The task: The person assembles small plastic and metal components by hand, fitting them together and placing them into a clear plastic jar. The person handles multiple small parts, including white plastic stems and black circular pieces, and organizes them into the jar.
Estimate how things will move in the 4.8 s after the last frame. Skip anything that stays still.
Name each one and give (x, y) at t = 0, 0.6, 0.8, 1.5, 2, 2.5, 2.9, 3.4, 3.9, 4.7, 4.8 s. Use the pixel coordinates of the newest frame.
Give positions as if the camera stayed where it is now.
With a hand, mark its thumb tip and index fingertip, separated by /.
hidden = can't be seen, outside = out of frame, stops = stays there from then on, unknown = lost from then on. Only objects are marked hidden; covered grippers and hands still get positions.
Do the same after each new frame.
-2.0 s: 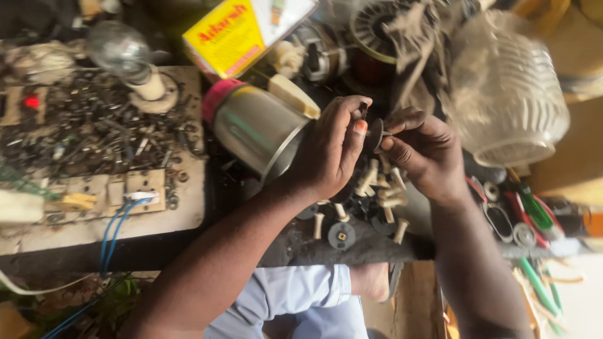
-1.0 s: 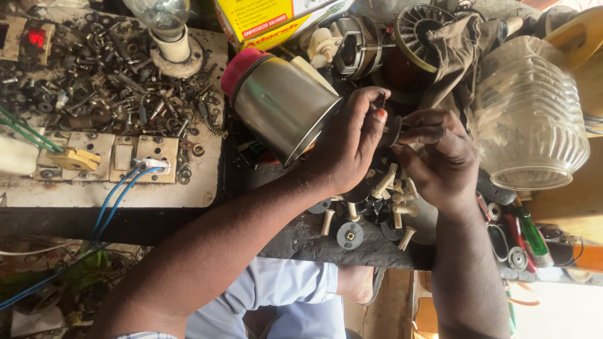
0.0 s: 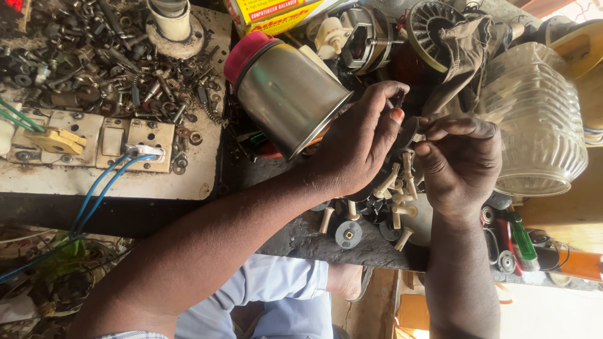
black toothed plastic coupler: (408, 133) hidden hidden hidden hidden hidden hidden hidden (385, 138) (403, 134) (400, 133)
left hand: (400, 114)/(403, 85) (396, 125)/(399, 99) (395, 100)/(394, 80) (396, 108)/(397, 78) (394, 107)/(393, 76) (392, 107)/(391, 76) (391, 108)/(391, 78) (391, 105)/(389, 81) (391, 108)/(388, 76) (398, 120)/(399, 90) (396, 120)/(398, 91)
right hand: (420, 146)/(449, 133) (407, 146)/(411, 134) (410, 134)/(415, 123) (399, 165)/(395, 145) (355, 200)/(358, 154) (347, 204)/(355, 153) (346, 203)/(356, 151) (339, 213)/(348, 157) (385, 152)/(394, 134) (410, 146)/(419, 138) (404, 147)/(414, 138)

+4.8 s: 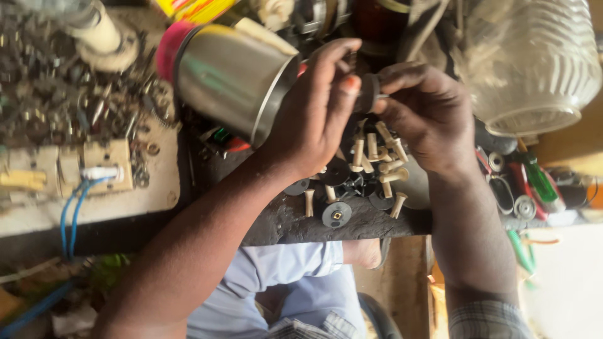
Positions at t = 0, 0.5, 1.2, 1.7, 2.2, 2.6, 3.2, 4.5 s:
metal mixer blade with shaft: (352, 68) (331, 86) (331, 83) (330, 87) (333, 83) (332, 81) (334, 76) (342, 76)
black toothed plastic coupler: (368, 92) (347, 104) (344, 106) (348, 103) (347, 99) (348, 97) (351, 97) (358, 99)
left hand: (352, 80)/(349, 45) (328, 86)/(335, 60) (330, 83)/(333, 58) (325, 81)/(337, 65) (333, 85)/(333, 52) (333, 86)/(333, 52) (335, 86)/(334, 47) (344, 88)/(342, 49)
right hand: (377, 106)/(384, 94) (355, 120)/(363, 107) (356, 123)/(360, 111) (357, 120)/(363, 119) (358, 109)/(371, 74) (355, 113)/(360, 90) (367, 120)/(365, 103) (376, 114)/(374, 89)

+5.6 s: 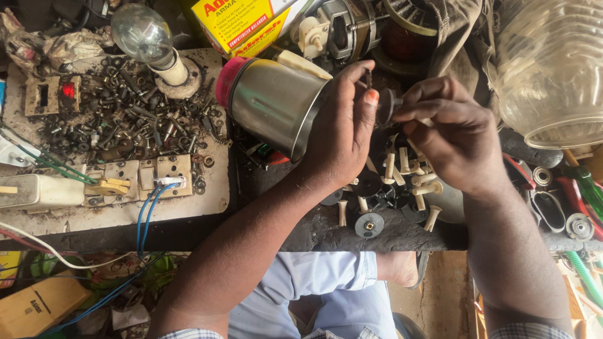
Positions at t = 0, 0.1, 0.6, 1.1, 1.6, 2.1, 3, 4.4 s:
metal mixer blade with shaft: (369, 87) (366, 85) (384, 95) (370, 86) (368, 87) (373, 88) (388, 95) (382, 93)
black toothed plastic coupler: (385, 107) (383, 106) (397, 116) (389, 107) (384, 108) (388, 110) (399, 118) (394, 117)
left hand: (374, 93)/(366, 63) (366, 101)/(362, 72) (385, 107)/(384, 74) (372, 94)/(369, 60) (374, 92)/(365, 65) (375, 96)/(373, 62) (389, 108)/(389, 76) (385, 105)/(384, 80)
right hand: (411, 127)/(403, 122) (404, 128)/(397, 119) (418, 114)/(408, 102) (404, 124)/(397, 114) (412, 124)/(404, 123) (407, 119)/(401, 111) (408, 124)/(395, 107) (386, 143)/(400, 105)

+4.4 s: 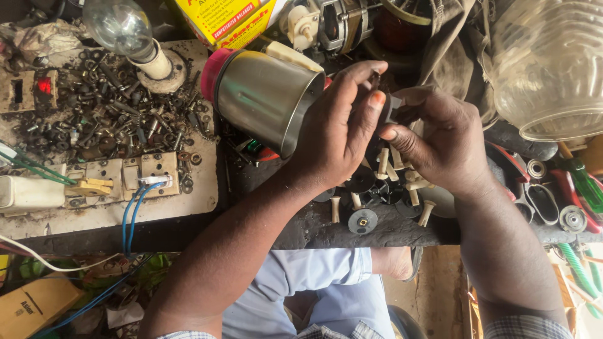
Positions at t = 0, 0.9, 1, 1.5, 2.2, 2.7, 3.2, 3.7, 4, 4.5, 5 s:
metal mixer blade with shaft: (375, 85) (370, 94) (370, 95) (358, 66) (357, 67) (359, 68) (363, 75) (365, 76) (373, 80) stops
black toothed plastic coupler: (387, 109) (375, 118) (376, 119) (372, 106) (374, 104) (379, 107) (377, 115) (376, 117) (384, 116) (379, 120) (383, 116)
left hand: (377, 97)/(377, 71) (369, 86)/(375, 73) (369, 85)/(375, 72) (364, 78)/(370, 64) (361, 80)/(368, 61) (363, 80)/(369, 60) (368, 84)/(370, 62) (369, 87)/(370, 66) (377, 92)/(378, 69) stops
right hand: (379, 137)/(393, 98) (366, 135)/(392, 97) (368, 134)/(393, 99) (380, 144)/(421, 96) (364, 153)/(408, 64) (363, 157)/(399, 69) (361, 146)/(379, 86) (365, 143)/(391, 98) (375, 125)/(389, 96) (364, 143)/(387, 94) (403, 111)/(394, 93)

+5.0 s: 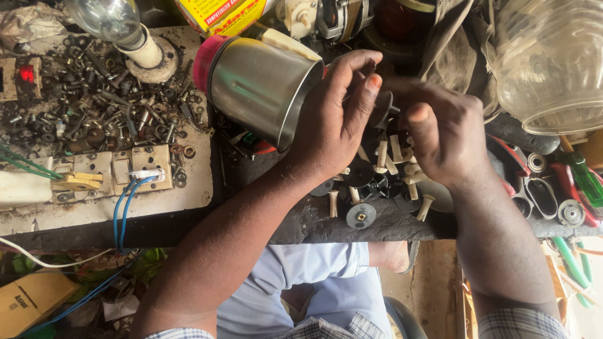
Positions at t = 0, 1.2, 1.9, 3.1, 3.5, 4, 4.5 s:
metal mixer blade with shaft: (371, 72) (385, 109) outside (351, 5) (345, 13) (334, 24) (306, 4)
black toothed plastic coupler: (382, 108) (422, 82) hidden hidden hidden (388, 108) (397, 58)
steel mixer jar with pink base: (257, 87) (257, 87) (257, 87) (343, 106) stops
left hand: (375, 83)/(376, 59) (392, 120)/(387, 101) (248, 2)/outside (367, 19)/(357, 1) (356, 24)/(346, 5) (349, 30)/(342, 7) (318, 17)/outside
right hand: (403, 103)/(393, 84) (412, 95)/(462, 59) (324, 129)/(338, 96) (319, 111)/(317, 107) (318, 114)/(319, 105) (382, 123)/(383, 98) (385, 73)/(406, 46)

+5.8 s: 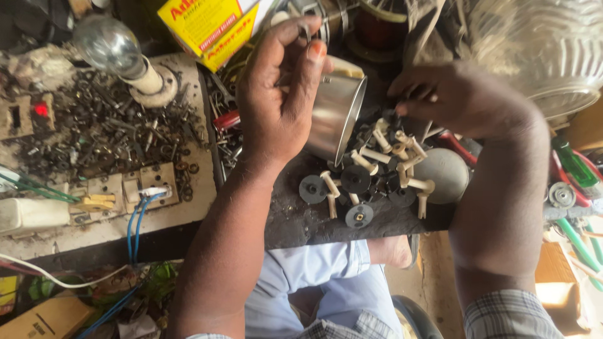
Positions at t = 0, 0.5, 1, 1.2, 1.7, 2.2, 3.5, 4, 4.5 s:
metal mixer blade with shaft: (307, 40) (311, 31) (302, 29) (298, 28) (308, 40) (313, 65) (347, 75) stops
black toothed plastic coupler: (399, 102) (393, 110) (392, 112) (392, 112) (392, 112) (392, 112) hidden hidden hidden
dark round coupler with brass insert: (359, 217) (359, 217) (373, 219) (368, 222) (445, 174) (422, 34) (374, 66) (368, 73) (368, 75)
left hand: (317, 51)/(315, 30) (319, 46)/(317, 27) (311, 40)/(312, 29) (299, 42)/(297, 26) (317, 49)/(314, 32) (320, 73)/(307, 2) (341, 89)/(334, 12) (346, 94)/(343, 15) (345, 94)/(341, 16)
right hand: (402, 111)/(394, 92) (405, 103)/(393, 74) (365, 226)/(377, 195) (357, 231)/(371, 206) (422, 179)/(448, 171) (413, 42)/(429, 8) (380, 102)/(392, 65) (382, 108)/(391, 70) (386, 93)/(391, 69)

